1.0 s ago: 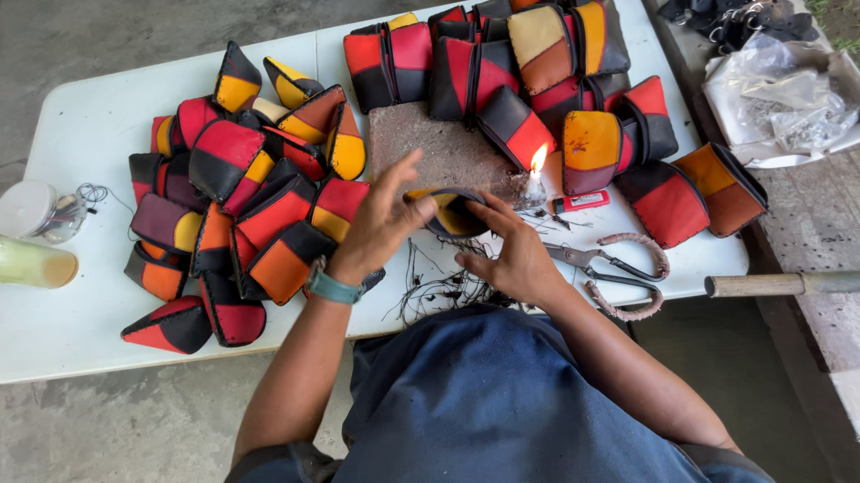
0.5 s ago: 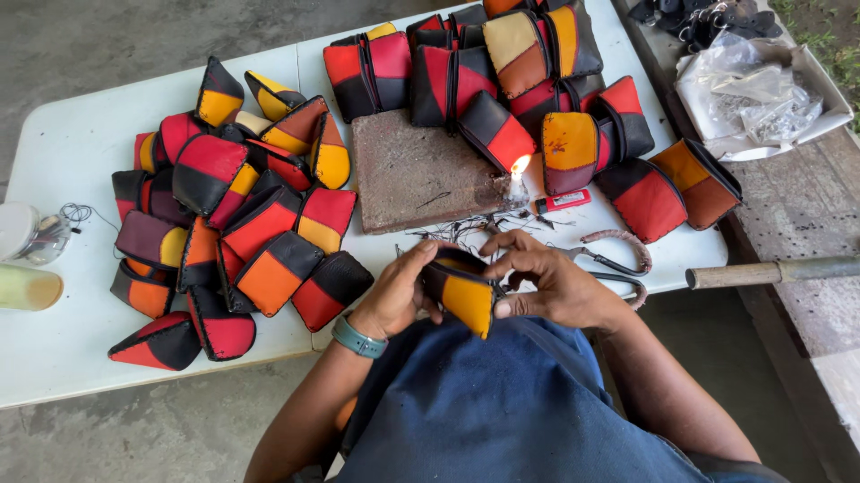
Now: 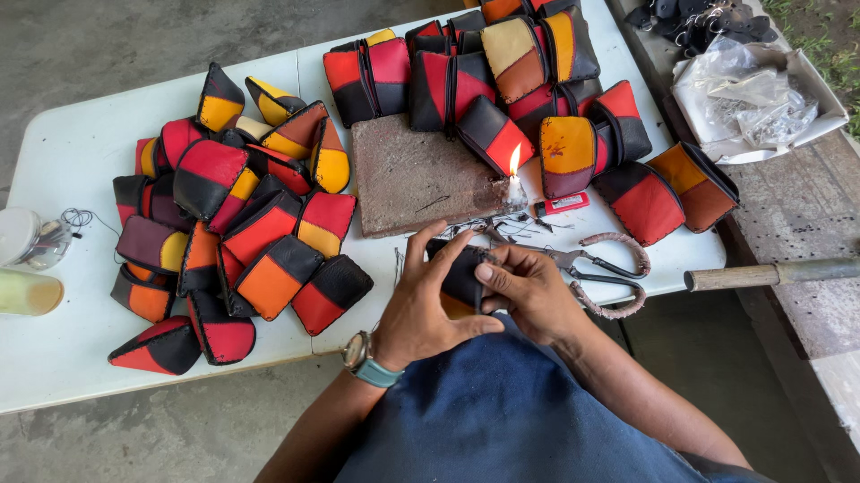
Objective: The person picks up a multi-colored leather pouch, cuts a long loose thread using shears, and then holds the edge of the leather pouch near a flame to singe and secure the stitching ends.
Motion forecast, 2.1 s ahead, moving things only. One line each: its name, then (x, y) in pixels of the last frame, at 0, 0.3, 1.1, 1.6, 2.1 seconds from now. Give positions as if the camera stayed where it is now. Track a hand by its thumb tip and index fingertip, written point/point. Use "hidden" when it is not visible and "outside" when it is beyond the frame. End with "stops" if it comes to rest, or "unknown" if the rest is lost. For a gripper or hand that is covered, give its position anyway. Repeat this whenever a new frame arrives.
black and yellow leather pouch: (461, 278) (466, 295) (473, 318) stops
left hand: (492, 319)/(462, 235) (464, 287)/(461, 237) (458, 277)/(466, 291) (456, 274)/(465, 284) (480, 260)/(476, 287)
right hand: (487, 268)/(482, 270) (481, 290)/(495, 266) (485, 292)/(488, 298) (491, 292)/(487, 298) (489, 304)/(490, 282)

